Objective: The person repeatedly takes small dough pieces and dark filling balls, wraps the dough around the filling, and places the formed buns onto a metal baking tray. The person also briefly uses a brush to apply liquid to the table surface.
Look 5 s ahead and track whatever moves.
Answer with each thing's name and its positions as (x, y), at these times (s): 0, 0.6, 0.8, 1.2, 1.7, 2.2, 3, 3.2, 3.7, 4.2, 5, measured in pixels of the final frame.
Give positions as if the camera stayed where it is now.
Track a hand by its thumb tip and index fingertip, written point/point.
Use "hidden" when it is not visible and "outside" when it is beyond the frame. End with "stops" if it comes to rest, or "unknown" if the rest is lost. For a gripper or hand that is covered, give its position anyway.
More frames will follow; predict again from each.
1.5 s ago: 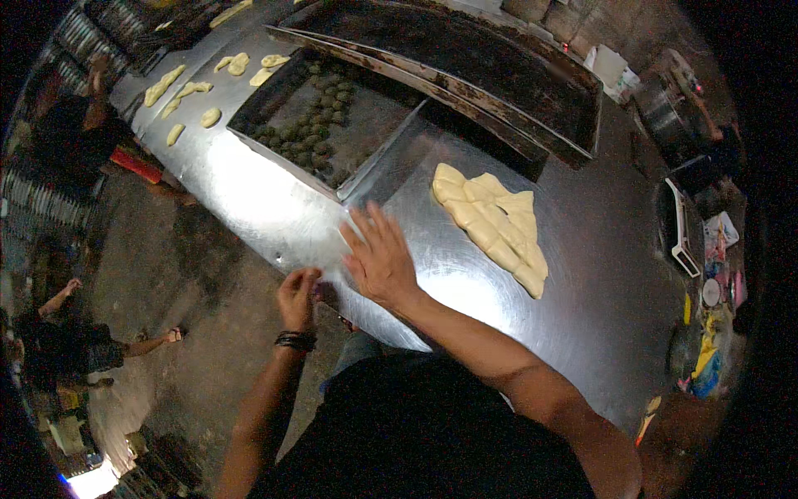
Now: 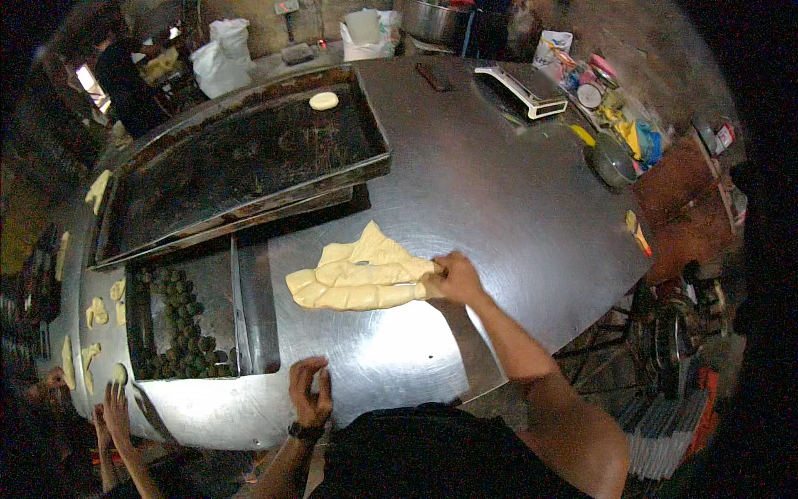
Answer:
pale dough bun: hidden (404, 270) (444, 250) (434, 259) (301, 353) (287, 410) (335, 379) (357, 381) (370, 384) (352, 374) hidden
scored dough slab: (362, 274) (343, 273) (346, 271) (352, 279) stops
left hand: (321, 374)/(321, 368) (416, 284)/(385, 258) (417, 288)/(392, 259) (415, 266)/(410, 256) (259, 383)/(286, 368) (260, 411)/(269, 400) (325, 400)/(321, 387) (317, 410)/(339, 375) (358, 394)/(355, 388) (349, 392)/(338, 380) (277, 433)/(276, 425)
right hand: (425, 275)/(436, 266) (400, 272)/(398, 265) (463, 237)/(453, 231) (440, 270)/(444, 245) (312, 384)/(293, 368) (256, 302)/(247, 301) (349, 397)/(339, 388) (357, 409)/(339, 397) (375, 400)/(363, 392) (357, 382)/(348, 371) (330, 402)/(314, 385)

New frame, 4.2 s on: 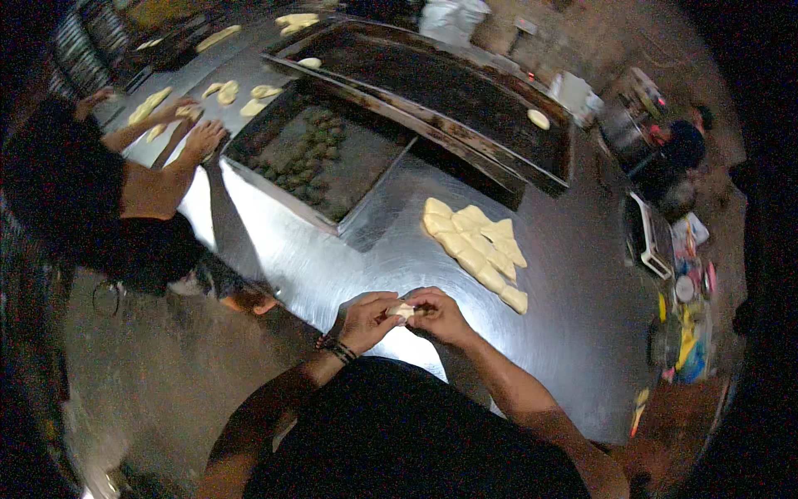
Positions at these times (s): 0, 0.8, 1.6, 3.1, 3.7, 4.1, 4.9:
pale dough bun: (401, 311) hidden (527, 154) stops
pale dough bun: hidden hidden hidden (328, 274) (323, 258) (292, 314) hidden
left hand: (396, 318)/(397, 303) (303, 300)/(304, 294) (361, 289)/(359, 287) (323, 261)/(336, 262) (316, 248)/(328, 247) (254, 314)/(293, 295) (391, 282)/(396, 280)
right hand: (409, 317)/(410, 303) (368, 315)/(370, 291) (577, 213)/(575, 201) (342, 254)/(338, 248) (355, 206)/(350, 191) (324, 193)/(325, 178) (397, 317)/(400, 297)

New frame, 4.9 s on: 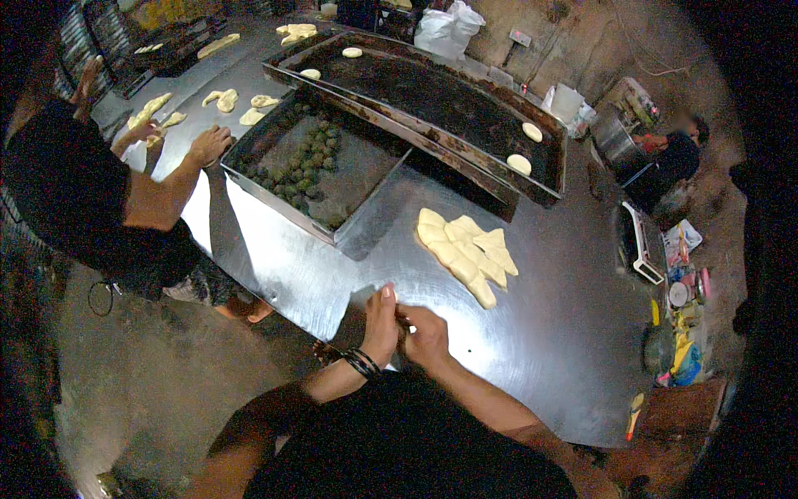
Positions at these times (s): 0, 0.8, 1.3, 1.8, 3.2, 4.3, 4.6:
pale dough bun: hidden (415, 331) (413, 326) hidden (470, 137) stops
pale dough bun: hidden hidden hidden hidden (466, 291) (307, 286) (314, 270)
dark filling ball: hidden hidden hidden hidden hidden (320, 194) (325, 225)
left hand: (386, 290)/(391, 288) (407, 336)/(414, 324) (404, 324)/(406, 321) (309, 298)/(313, 291) (451, 303)/(468, 280) (300, 275)/(316, 274) (291, 260)/(307, 255)
right hand: (392, 324)/(395, 304) (412, 329)/(415, 317) (420, 325)/(427, 324) (373, 309)/(391, 279) (458, 304)/(469, 300) (318, 204)/(320, 191) (321, 240)/(330, 218)

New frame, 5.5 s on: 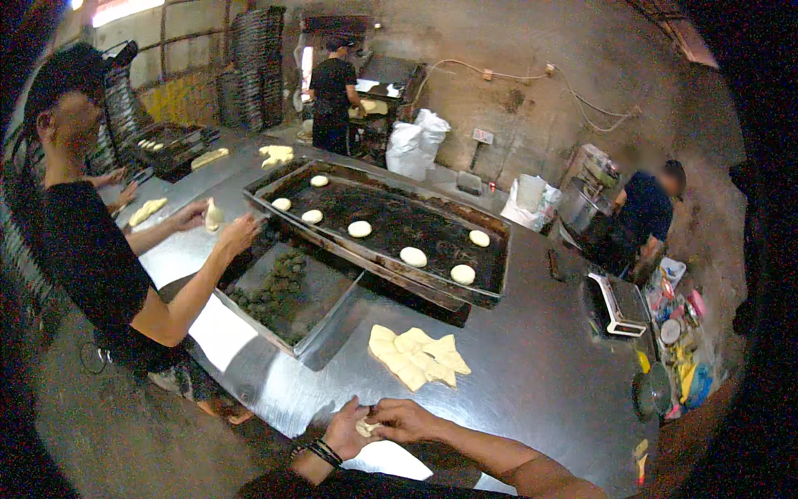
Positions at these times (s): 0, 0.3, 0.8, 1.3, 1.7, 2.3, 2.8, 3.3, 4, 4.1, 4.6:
pale dough bun: (367, 427) (370, 424) (378, 420) (415, 341) (447, 258) (484, 132) (439, 222) stops
pale dough bun: hidden hidden hidden hidden hidden hidden hidden (442, 373) (542, 398) (519, 398) (385, 383)
left hand: (356, 400)/(374, 409) (363, 421)/(365, 415) (370, 424)/(374, 407) (327, 412)/(328, 404) (276, 404)/(276, 399) (328, 399)/(330, 395) (327, 398)/(326, 395) (364, 390)/(366, 386) (453, 378)/(450, 361) (473, 379)/(469, 370) (355, 358)/(374, 374)
right hand: (378, 433)/(373, 422) (367, 432)/(370, 420) (385, 425)/(386, 419) (345, 367)/(345, 343) (342, 407)/(352, 389) (469, 152)/(476, 145) (501, 282)/(494, 273) (435, 361)/(452, 358) (536, 393)/(540, 387) (524, 401)/(525, 388) (386, 391)/(388, 376)

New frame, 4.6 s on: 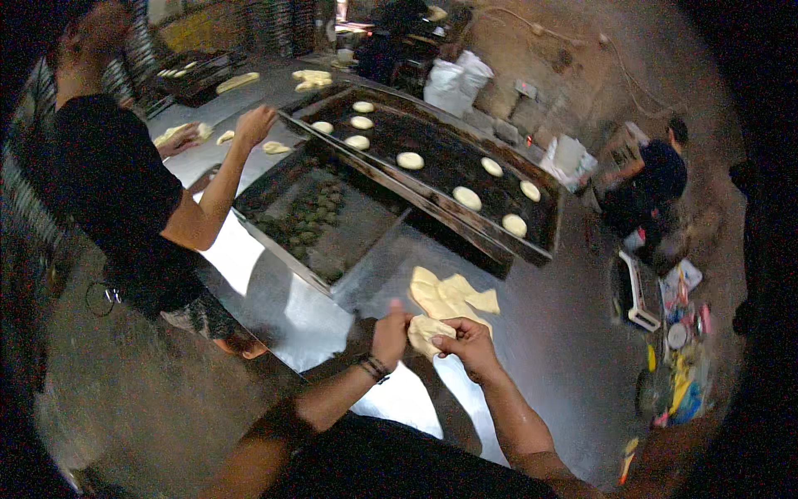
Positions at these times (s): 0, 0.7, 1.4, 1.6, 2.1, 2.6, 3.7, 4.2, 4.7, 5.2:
pale dough bun: (429, 334) (297, 311) (377, 356) (388, 359) (405, 375) (404, 367) hidden (451, 143) stops
pale dough bun: hidden hidden hidden hidden hidden hidden hidden hidden (477, 300) (549, 340)
left hand: (400, 304)/(416, 322) (280, 292)/(297, 290) (381, 338)/(384, 337) (380, 338)/(400, 343) (398, 374)/(396, 368) (398, 371)/(402, 359) (357, 338)/(356, 334) (348, 339)/(348, 332) (381, 330)/(385, 324) (412, 352)/(411, 346)
right hand: (430, 344)/(432, 327) (335, 235)/(342, 219) (391, 361)/(388, 351) (402, 370)/(398, 353) (402, 381)/(409, 374) (410, 372)/(415, 367) (439, 265)/(434, 248) (473, 141)/(472, 137) (472, 309)/(487, 300) (544, 340)/(553, 334)

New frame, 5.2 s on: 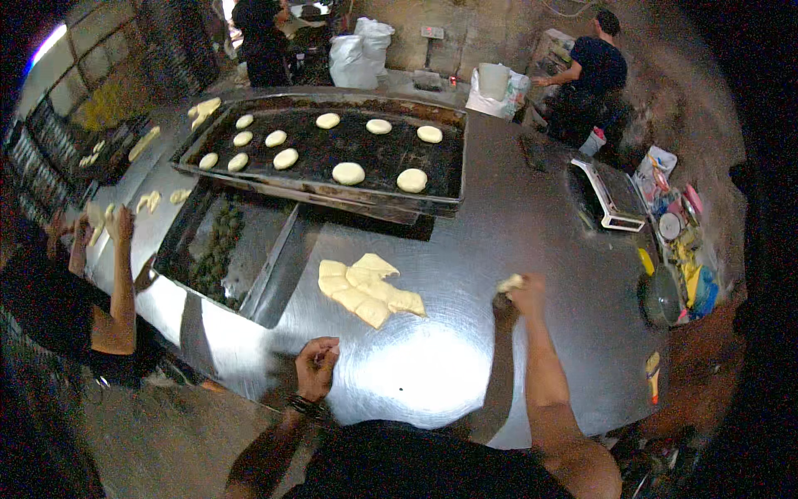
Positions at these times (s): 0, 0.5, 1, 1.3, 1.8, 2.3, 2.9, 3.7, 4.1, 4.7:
pale dough bun: (509, 284) (357, 340) (250, 367) (221, 348) (305, 355) (330, 372) (332, 375) (333, 383) (334, 386) (383, 149)
left hand: (339, 349)/(338, 343) (328, 314)/(342, 325) (234, 356)/(255, 349) (216, 341)/(224, 335) (293, 351)/(302, 339) (313, 348)/(341, 348) (322, 377)/(329, 369) (259, 384)/(256, 375) (258, 350)/(259, 344) (273, 362)/(272, 358)
right hand: (502, 286)/(511, 277) (355, 345)/(364, 329) (233, 279)/(225, 269) (229, 278)/(225, 263) (310, 349)/(313, 341) (340, 380)/(334, 369) (334, 378)/(335, 367) (278, 363)/(277, 339) (335, 382)/(331, 370) (412, 179)/(403, 174)

